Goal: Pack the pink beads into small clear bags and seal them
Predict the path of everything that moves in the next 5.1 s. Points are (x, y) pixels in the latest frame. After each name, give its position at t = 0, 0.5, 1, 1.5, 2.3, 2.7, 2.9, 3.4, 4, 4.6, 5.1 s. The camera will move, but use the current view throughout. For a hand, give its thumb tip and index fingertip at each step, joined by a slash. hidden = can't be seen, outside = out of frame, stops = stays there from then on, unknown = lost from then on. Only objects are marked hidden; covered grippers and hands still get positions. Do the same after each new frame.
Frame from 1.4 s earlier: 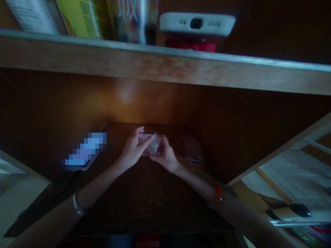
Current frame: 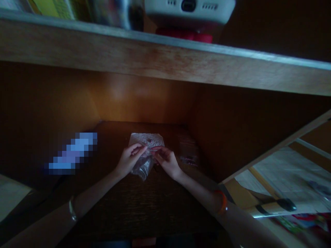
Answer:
small clear zip bag: (144, 163) (144, 160) (146, 164) (146, 165) (146, 163) (147, 165) (147, 165) (147, 164) (138, 148) (112, 146) (112, 147)
left hand: (147, 148)/(147, 150) (144, 146)/(144, 150) (148, 150)/(148, 153) (149, 152)/(148, 156) (148, 151)/(147, 152) (150, 154)/(150, 154) (149, 154)/(150, 154) (150, 153)/(150, 154) (127, 138)/(129, 141) (125, 145)/(118, 141) (126, 146)/(122, 138)
right hand: (153, 153)/(152, 152) (153, 151)/(154, 154) (153, 153)/(153, 154) (150, 155)/(151, 155) (152, 153)/(152, 155) (152, 154)/(152, 156) (152, 154)/(151, 156) (153, 153)/(152, 155) (146, 147)/(144, 148) (124, 138)/(126, 139) (130, 136)/(130, 136)

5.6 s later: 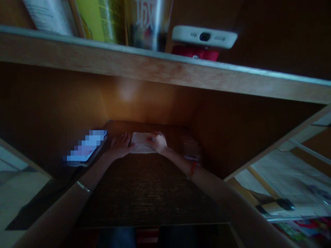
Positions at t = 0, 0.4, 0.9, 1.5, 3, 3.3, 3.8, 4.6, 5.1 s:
small clear zip bag: hidden (191, 148) (190, 146) (159, 153) (152, 171) (150, 170) (157, 161) (159, 159) (161, 160)
left hand: (134, 143)/(130, 136) (141, 145)/(140, 136) (155, 157)/(159, 155) (156, 149)/(156, 148) (149, 146)/(150, 145) (145, 141)/(148, 142) (163, 162)/(159, 164) (159, 154)/(160, 163) (159, 159)/(161, 162)
right hand: (147, 139)/(147, 140) (161, 143)/(159, 141) (186, 152)/(185, 151) (163, 148)/(159, 146) (152, 171)/(150, 165) (154, 174)/(150, 176) (159, 157)/(158, 162) (161, 152)/(160, 159) (161, 156)/(163, 162)

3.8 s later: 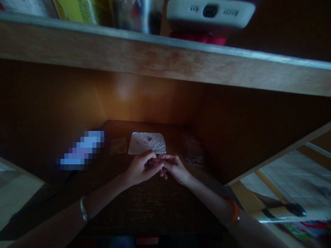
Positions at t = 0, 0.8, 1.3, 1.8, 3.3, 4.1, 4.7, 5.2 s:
small clear zip bag: (155, 165) (158, 164) (160, 163) (158, 163) (159, 147) (160, 141) (161, 135) (162, 138)
white paper tissue: (147, 143) (147, 143) (147, 143) (147, 143) (147, 143) (147, 143) (144, 137) (147, 139)
left hand: (162, 165)/(158, 167) (158, 157)/(159, 167) (158, 162)/(160, 165) (155, 158)/(154, 164) (154, 151)/(158, 150) (152, 150)/(157, 143) (147, 151)/(149, 141) (146, 150)/(152, 140)
right hand: (157, 161)/(157, 165) (160, 155)/(159, 162) (159, 159)/(162, 165) (158, 168)/(161, 172) (158, 148)/(152, 153) (157, 144)/(155, 144) (159, 133)/(159, 132) (161, 137)/(161, 137)

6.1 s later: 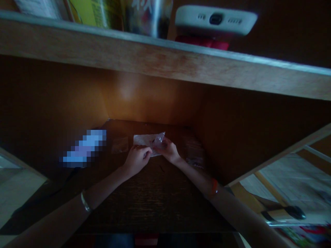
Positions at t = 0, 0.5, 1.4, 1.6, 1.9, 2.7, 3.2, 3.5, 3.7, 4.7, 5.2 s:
small clear zip bag: (159, 141) (158, 143) (155, 141) (154, 139) (149, 137) (142, 140) (146, 140) (149, 140) (149, 140) (149, 133) (150, 134)
left hand: (149, 152)/(153, 155) (153, 149)/(160, 142) (150, 146)/(157, 140) (148, 144)/(154, 138) (145, 143)/(150, 136) (136, 140)/(138, 134) (143, 141)/(140, 133) (145, 142)/(143, 134) (148, 143)/(140, 130) (151, 146)/(151, 146) (152, 146)/(151, 148)

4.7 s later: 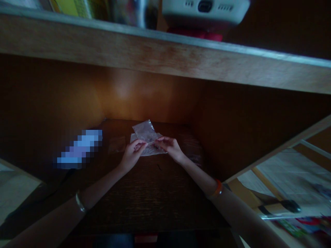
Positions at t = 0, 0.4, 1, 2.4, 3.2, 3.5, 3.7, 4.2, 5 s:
small clear zip bag: (117, 145) (117, 145) (117, 145) (117, 145) (116, 144) (119, 133) (134, 132) (147, 140) (151, 137)
small clear zip bag: (146, 132) (147, 133) (147, 134) (151, 134) (156, 131) (153, 134) (152, 135) (152, 141) (151, 136)
left hand: (147, 145)/(148, 145) (148, 145)/(148, 147) (149, 147)/(150, 147) (150, 148)/(150, 148) (122, 144)/(123, 146) (123, 135)/(125, 134) (134, 136)/(137, 135) (144, 146)/(148, 149) (150, 147)/(151, 147)
right hand: (156, 142)/(157, 142) (156, 142)/(156, 143) (153, 146)/(152, 146) (154, 145)/(154, 145) (158, 139)/(154, 141) (156, 141)/(152, 144) (156, 141)/(152, 144) (159, 136)/(151, 148) (154, 142)/(152, 146)

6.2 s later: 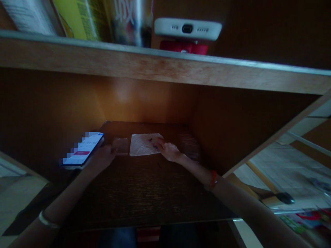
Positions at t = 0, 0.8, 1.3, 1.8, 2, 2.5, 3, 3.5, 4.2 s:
small clear bag with pink beads: hidden hidden hidden hidden (185, 145) (156, 161) (152, 173) (147, 162) (151, 160)
left hand: (116, 149)/(112, 154) (144, 126)/(145, 127) (144, 124)/(145, 124) (145, 146)/(147, 143) (146, 146)/(147, 143) (154, 154)/(153, 158) (152, 162)/(151, 166) (149, 157)/(144, 160) (155, 157)/(150, 166)
right hand: (156, 145)/(156, 142) (158, 146)/(159, 143) (180, 140)/(180, 135) unknown

